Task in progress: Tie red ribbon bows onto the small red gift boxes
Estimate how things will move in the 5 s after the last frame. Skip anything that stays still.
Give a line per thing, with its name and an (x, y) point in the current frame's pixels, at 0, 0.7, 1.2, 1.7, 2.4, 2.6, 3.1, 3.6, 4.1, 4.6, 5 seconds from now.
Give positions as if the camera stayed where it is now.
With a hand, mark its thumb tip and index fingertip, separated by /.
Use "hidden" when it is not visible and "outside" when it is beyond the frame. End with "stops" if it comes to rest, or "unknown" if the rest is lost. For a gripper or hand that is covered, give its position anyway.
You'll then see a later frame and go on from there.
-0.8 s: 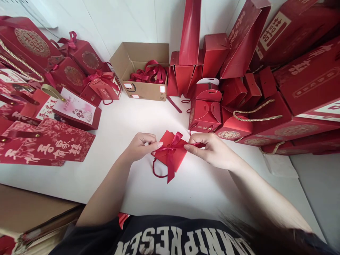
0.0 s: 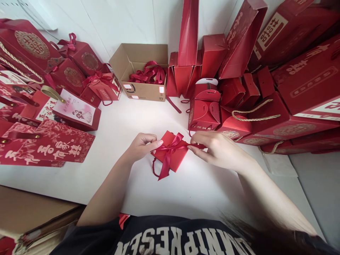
small red gift box with ribbon bow: (171, 151) (172, 151) (173, 151) (176, 153) (174, 150) (169, 149) (171, 148) (170, 148) (173, 159) (168, 158) (170, 161)
left hand: (162, 142)/(151, 152) (164, 148)/(150, 151) (167, 145)/(152, 152) (168, 146)/(154, 151) (165, 142)/(152, 153) (167, 145)/(149, 149) (168, 147)/(151, 150) (168, 148)/(151, 151) (165, 152)/(155, 162) (168, 160)/(150, 153) (166, 156)/(154, 156)
right hand: (191, 147)/(196, 150) (186, 146)/(185, 149) (181, 147)/(181, 150) (184, 147)/(196, 155) (201, 134)/(204, 137) (176, 166)/(175, 153) (169, 166)/(164, 168) (168, 179)/(165, 175) (181, 141)/(176, 147) (178, 160)/(183, 162) (181, 167)/(186, 171)

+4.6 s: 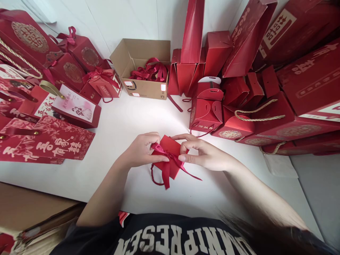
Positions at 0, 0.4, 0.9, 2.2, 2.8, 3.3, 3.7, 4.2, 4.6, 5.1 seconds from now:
small red gift box with ribbon bow: (169, 157) (171, 160) (174, 151) stops
left hand: (170, 159)/(151, 151) (168, 155)/(155, 155) (172, 161)/(160, 152) (171, 158)/(153, 152) (171, 157)/(156, 153) (164, 142)/(152, 151) (165, 138)/(156, 147) (165, 137)/(154, 146) (165, 142)/(154, 147) (165, 146)/(154, 147)
right hand: (180, 159)/(184, 161) (183, 166)/(188, 170) (184, 149)/(191, 154) (184, 145)/(190, 151) (185, 145)/(192, 151) (188, 139)/(185, 137) (177, 153)/(172, 149) (178, 153)/(177, 151) (190, 148)/(197, 148) (192, 154)/(195, 147)

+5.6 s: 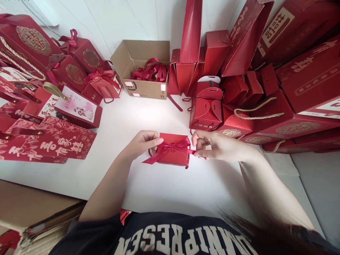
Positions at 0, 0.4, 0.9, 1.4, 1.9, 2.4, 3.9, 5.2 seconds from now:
small red gift box with ribbon bow: (173, 149) (174, 149) (171, 145) (170, 145) (172, 145) (175, 147) (180, 151) (176, 154)
left hand: (164, 141)/(154, 148) (165, 142)/(155, 148) (167, 145)/(151, 146) (167, 145)/(154, 148) (156, 145)/(146, 159) (161, 150)/(161, 158) (178, 151)/(176, 151) (167, 136)/(171, 137)
right hand: (196, 156)/(198, 149) (205, 139)/(205, 139) (163, 176)/(153, 165) (167, 183)/(157, 173) (188, 134)/(188, 136) (187, 145)/(190, 151) (186, 136)/(195, 144) (184, 137)/(177, 139)

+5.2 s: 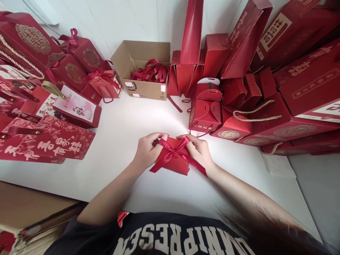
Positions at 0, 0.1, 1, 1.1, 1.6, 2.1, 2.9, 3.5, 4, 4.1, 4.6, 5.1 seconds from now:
small red gift box with ribbon bow: (175, 155) (176, 155) (175, 149) (177, 150) (178, 150) (177, 148) (182, 153) (172, 157) (168, 150) stops
left hand: (166, 137)/(171, 138) (166, 137)/(171, 137) (162, 138)/(151, 152) (163, 138)/(153, 153) (163, 136)/(155, 153) (164, 134)/(157, 150) (166, 150)/(174, 136) (159, 144)/(155, 154) (164, 145)/(147, 148) (165, 147)/(147, 148) (168, 147)/(149, 148) (166, 148)/(150, 149)
right hand: (184, 138)/(177, 140) (184, 138)/(176, 141) (190, 138)/(180, 137) (190, 137)/(180, 136) (193, 137)/(181, 133) (192, 134)/(182, 132) (191, 133)/(188, 130) (197, 142)/(188, 134) (168, 166)/(159, 161) (167, 164)/(158, 160) (166, 168)/(157, 167) (170, 186)/(167, 174)

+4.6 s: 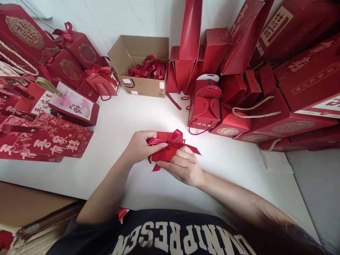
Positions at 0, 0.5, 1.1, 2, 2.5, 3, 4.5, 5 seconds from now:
small red gift box with ribbon bow: (166, 146) (167, 146) (171, 144) (176, 146) (176, 146) (173, 141) (156, 131) (158, 128)
left hand: (166, 144)/(148, 145) (165, 145)/(148, 146) (161, 155)/(155, 166) (161, 150)/(157, 156) (155, 160)/(153, 152) (159, 142)/(161, 134) unknown
right hand: (165, 165)/(156, 164) (169, 182)/(166, 171) (183, 136)/(185, 141) (188, 133)/(196, 147) (199, 123)/(190, 129) (188, 152)/(191, 146) (177, 147)/(173, 146) (179, 140)/(182, 134)

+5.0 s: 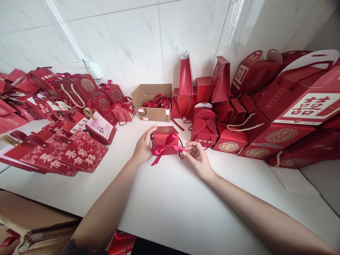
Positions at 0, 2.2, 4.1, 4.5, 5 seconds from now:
small red gift box with ribbon bow: (166, 142) (177, 145) stops
left hand: (162, 147)/(157, 128) (170, 160)/(169, 165) (169, 159)/(167, 138) (166, 153)/(164, 137) (166, 152)/(164, 139)
right hand: (185, 152)/(188, 147) (180, 161)/(189, 137) (181, 162)/(184, 137) (181, 156)/(180, 142) (181, 155)/(180, 145)

